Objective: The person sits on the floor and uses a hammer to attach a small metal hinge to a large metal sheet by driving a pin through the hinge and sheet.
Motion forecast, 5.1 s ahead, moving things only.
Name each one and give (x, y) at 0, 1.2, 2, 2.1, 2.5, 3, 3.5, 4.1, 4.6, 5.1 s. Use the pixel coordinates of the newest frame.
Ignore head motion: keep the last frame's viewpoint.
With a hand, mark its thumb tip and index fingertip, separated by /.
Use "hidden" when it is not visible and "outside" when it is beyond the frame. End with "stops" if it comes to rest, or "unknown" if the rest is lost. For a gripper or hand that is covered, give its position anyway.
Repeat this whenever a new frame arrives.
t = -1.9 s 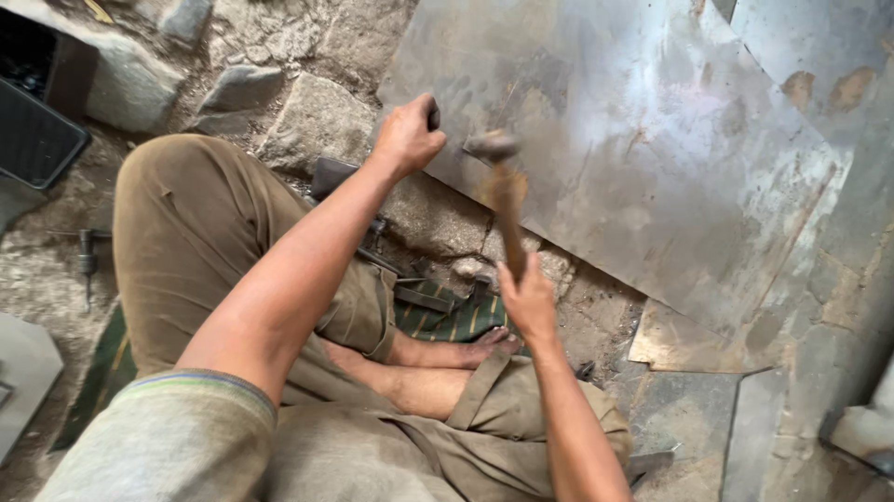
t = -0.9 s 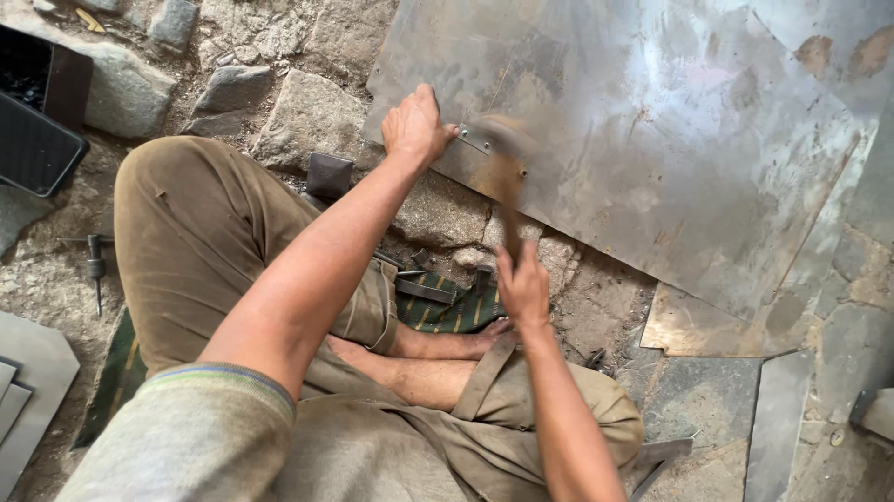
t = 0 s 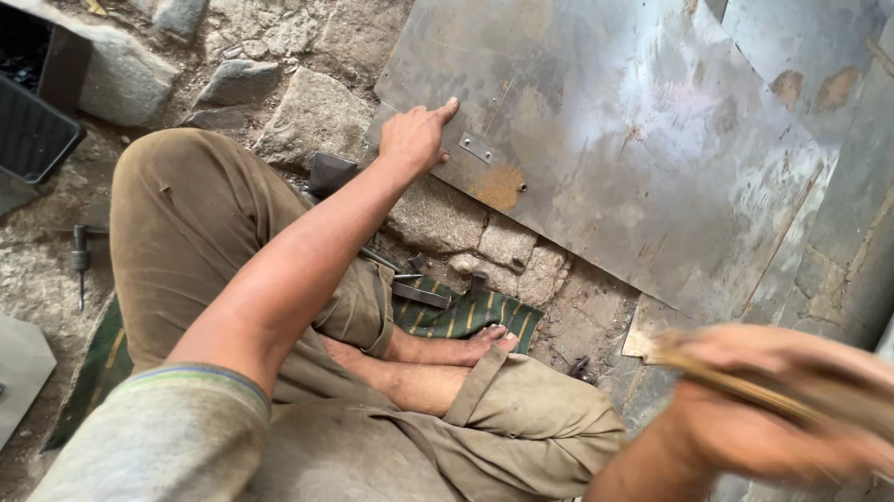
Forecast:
wooden-handled ball-peen hammer: (796, 397) (427, 329) (427, 329) (427, 329) (427, 329) (438, 324) (624, 275) (596, 149) (518, 209) (559, 198)
large metal sheet with small hinge plate: (608, 132) (608, 132) (703, 82) (738, 43) outside (536, 69) (529, 66) (514, 31) (521, 58) (513, 58)
left hand: (444, 158)/(455, 99) (462, 168)/(427, 165) unknown
right hand: (725, 372)/(701, 321) (525, 287)/(536, 277) (654, 227)/(684, 206) (720, 137)/(776, 108) (501, 260)/(515, 225) (453, 338)/(443, 341) (594, 351)/(589, 329) (558, 233)/(543, 243) (514, 253)/(500, 265) (531, 249)/(515, 251)

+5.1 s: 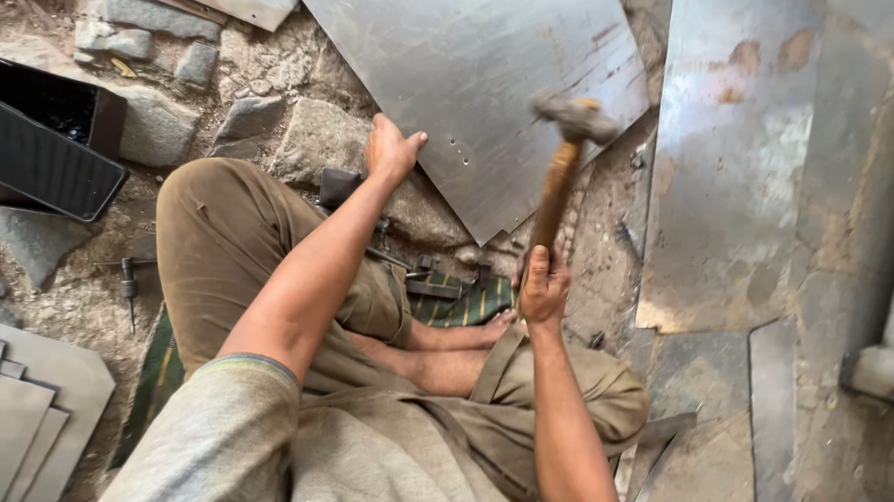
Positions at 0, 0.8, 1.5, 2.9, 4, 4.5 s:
wooden-handled ball-peen hammer: (553, 202) (468, 332) (453, 330) stops
large metal sheet with small hinge plate: (489, 91) (506, 144) (478, 112) (511, 102) (485, 92) (504, 101)
thin pointed steel punch: (390, 258) (380, 199) (371, 142) (410, 106) (377, 120) (360, 81)
left hand: (422, 136)/(383, 125) (400, 263)/(395, 259) (397, 151)/(388, 158) (435, 111)/(427, 119) (405, 131)/(396, 136) (377, 105)/(383, 100)
right hand: (534, 252)/(521, 258) (468, 367)/(482, 382) (415, 266)/(421, 253) (469, 179)/(467, 173) (508, 229)/(505, 228) (450, 327)/(466, 319)

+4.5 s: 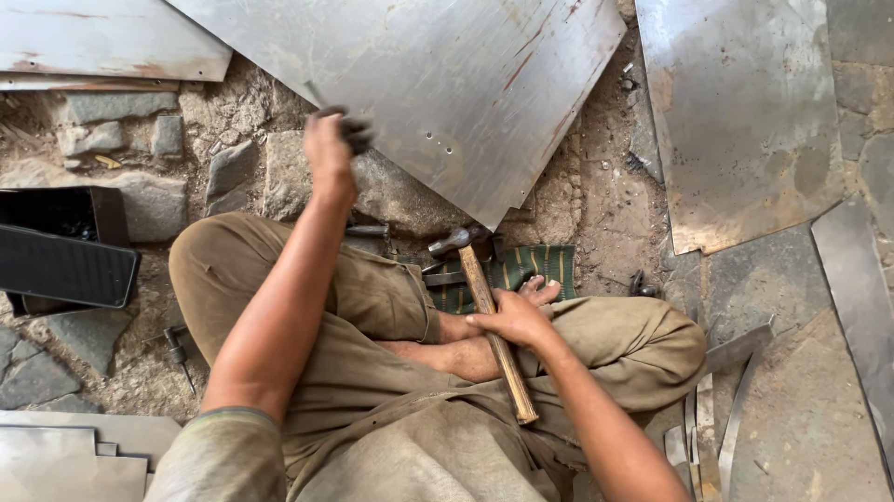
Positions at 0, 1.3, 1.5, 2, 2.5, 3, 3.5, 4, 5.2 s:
wooden-handled ball-peen hammer: (490, 318) (557, 245) (543, 233) (549, 248) (537, 261) (768, 238) (688, 164) (651, 151) (505, 164)
thin pointed steel punch: (320, 103) (434, 119) (449, 124) (419, 112) (430, 114) (446, 136) (446, 121) (445, 120) (430, 118)
left hand: (338, 121)/(343, 114) (443, 128)/(432, 123) (449, 138)/(442, 125) (431, 114)/(423, 109) (436, 123)/(428, 117) (449, 145)/(441, 135) (448, 135)/(437, 123) (447, 132)/(438, 122) (437, 125)/(430, 120)
right hand: (473, 314)/(490, 302) (529, 293)/(531, 288) (532, 274)/(536, 272) (532, 291)/(527, 289) (524, 296)/(521, 294) (685, 293)/(655, 259) (654, 252)/(622, 242) (623, 229)/(593, 234) (524, 202)/(528, 221)

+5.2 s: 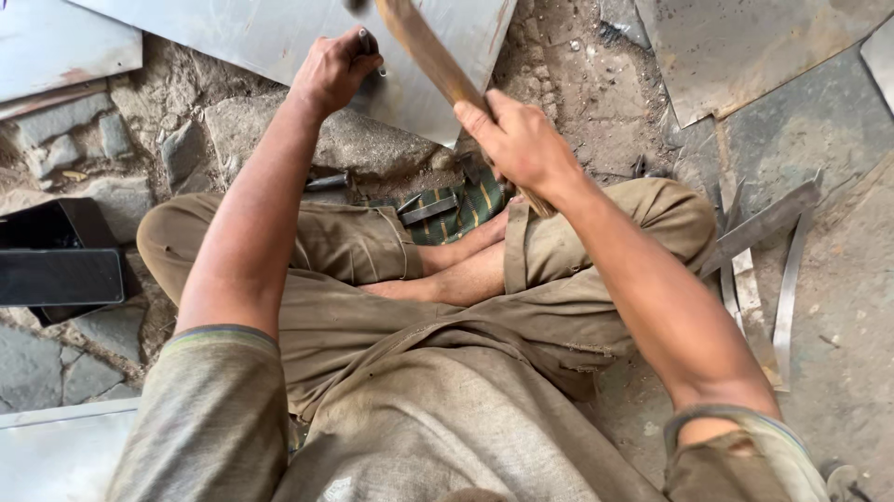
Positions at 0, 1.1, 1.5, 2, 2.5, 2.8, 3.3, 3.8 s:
wooden-handled ball-peen hammer: (444, 72) (524, 199) (507, 336) stops
large metal sheet with small hinge plate: (349, 39) (349, 39) (349, 39) outside outside outside outside outside
thin pointed steel punch: (369, 46) (366, 43) (222, 12) (257, 99) (283, 69) (306, 43) (243, 79) (244, 192)
left hand: (378, 52)/(370, 49) (375, 40)/(370, 44) (230, 19)/(235, 13) (269, 78)/(277, 92) outside (416, 47)/(374, 5) (218, 61)/(213, 75) (219, 178)/(215, 181)
right hand: (465, 110)/(484, 132) (540, 229)/(541, 255) (575, 297)/(586, 322) (484, 88)/(461, 42) outside outside (378, 102)/(379, 52) (465, 65)/(456, 79)

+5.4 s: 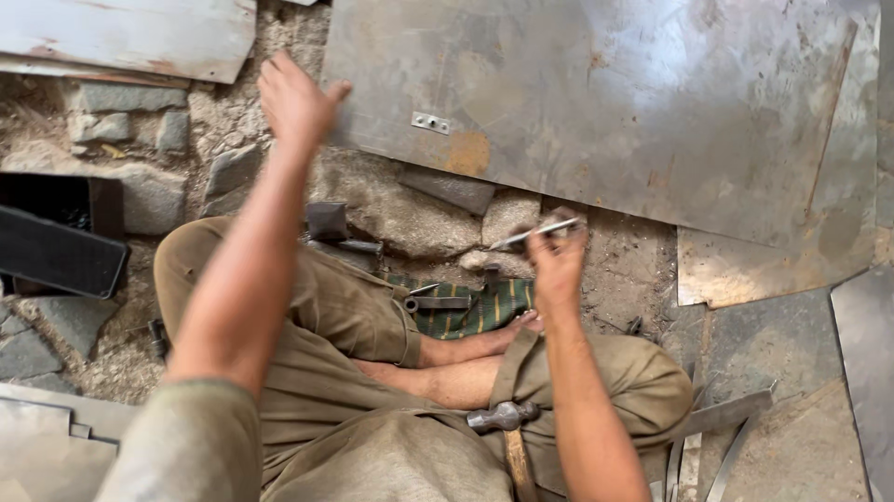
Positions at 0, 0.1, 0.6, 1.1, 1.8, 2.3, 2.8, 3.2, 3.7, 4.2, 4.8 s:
wooden-handled ball-peen hammer: (518, 460) (518, 460) (518, 460) (518, 460) (518, 460) (518, 460) (518, 460) (525, 465) (655, 380) (704, 260) (493, 180)
large metal sheet with small hinge plate: (587, 112) (577, 117) (614, 106) (604, 109) (609, 109) (571, 112) (585, 115) stops
thin pointed steel punch: (534, 233) (559, 224) (520, 157) (486, 174) (526, 154) (516, 235) (506, 277) stops
thick dark steel rivet setter: (490, 276) (490, 276) (490, 276) (490, 276) (490, 276) (490, 276) (490, 276) (475, 254) (446, 116) (440, 126) (377, 96)
left hand: (348, 96)/(292, 75) (341, 102)/(303, 98) (407, 152)/(366, 134) (409, 148)/(367, 119) (406, 148)/(378, 128) (330, 112)/(290, 93) (430, 194)/(415, 184) (485, 247)/(474, 231) (453, 119)/(453, 93) (452, 149)/(453, 101) (417, 106)/(379, 68)
right hand: (536, 233)/(544, 217) (573, 217)/(575, 206) (533, 158)/(536, 149) (482, 172)/(478, 159) (519, 154)/(519, 149) (508, 246)/(520, 228) (559, 472)/(589, 445) (521, 499)/(548, 472) (580, 393)/(593, 371) (581, 283)/(581, 257) (512, 226)/(516, 224)

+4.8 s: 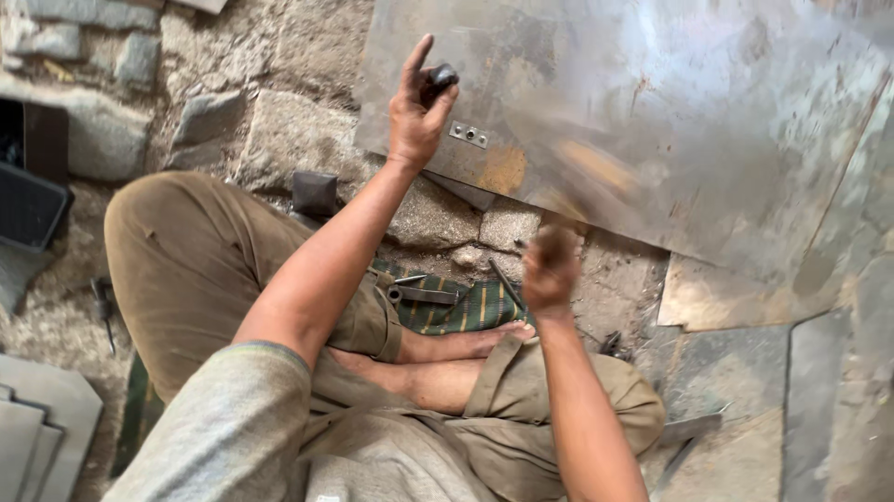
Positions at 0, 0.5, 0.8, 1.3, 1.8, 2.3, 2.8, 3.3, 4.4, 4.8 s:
wooden-handled ball-peen hammer: (570, 209) (512, 177) (518, 200) (527, 189) (502, 330) (481, 352) stops
large metal sheet with small hinge plate: (615, 123) (615, 123) (615, 123) (615, 123) (615, 123) (615, 123) (607, 135) (575, 142) (570, 147) (566, 142)
thick dark steel rivet setter: (437, 81) (440, 78) (443, 80) (445, 78) (460, 130) hidden hidden hidden hidden hidden
left hand: (456, 89)/(425, 40) (461, 86)/(431, 36) (462, 84)/(433, 36) (462, 88)/(434, 43) (462, 142)/(467, 115) (368, 105)/(335, 73) (395, 96)/(396, 87) (375, 109)/(376, 93) (384, 120)/(388, 102) (384, 119)/(389, 104)
right hand: (547, 240)/(546, 236) (519, 224)/(524, 230) (517, 232)/(527, 229) (509, 229)/(517, 235) (507, 314)/(486, 346) (526, 241)/(523, 230) (462, 196)/(460, 189) (463, 172)/(456, 166) (475, 173)/(457, 157) (477, 175)/(458, 159)

